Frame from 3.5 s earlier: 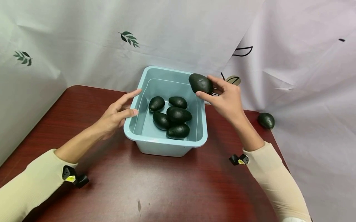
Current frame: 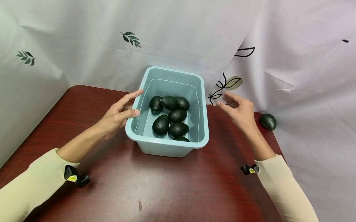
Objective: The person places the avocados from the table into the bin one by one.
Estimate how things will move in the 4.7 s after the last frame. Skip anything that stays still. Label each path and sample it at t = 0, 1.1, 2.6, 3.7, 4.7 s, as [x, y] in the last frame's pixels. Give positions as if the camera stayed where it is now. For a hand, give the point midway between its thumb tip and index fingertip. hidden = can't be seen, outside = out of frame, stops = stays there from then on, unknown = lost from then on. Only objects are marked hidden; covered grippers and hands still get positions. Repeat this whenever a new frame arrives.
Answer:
right hand: [219, 97] [234, 102] [253, 104] [269, 109] [273, 117]

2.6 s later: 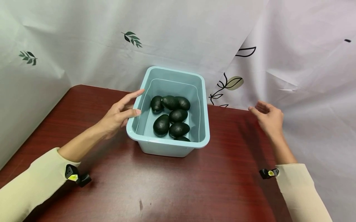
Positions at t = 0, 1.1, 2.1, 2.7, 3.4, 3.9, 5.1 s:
dark green avocado: [269, 122] [269, 122] [269, 122] [270, 121] [268, 122] [266, 121] [261, 110]
right hand: [254, 104] [270, 109] [274, 117] [273, 119] [271, 120] [269, 120] [263, 107]

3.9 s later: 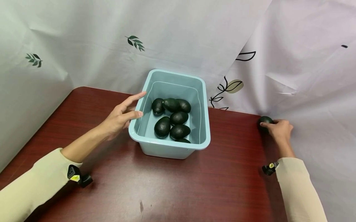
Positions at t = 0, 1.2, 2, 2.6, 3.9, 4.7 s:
dark green avocado: [266, 124] [260, 113] [246, 103] [236, 100] [222, 93] [210, 93]
right hand: [268, 122] [262, 110] [246, 101] [235, 99] [221, 92] [211, 92]

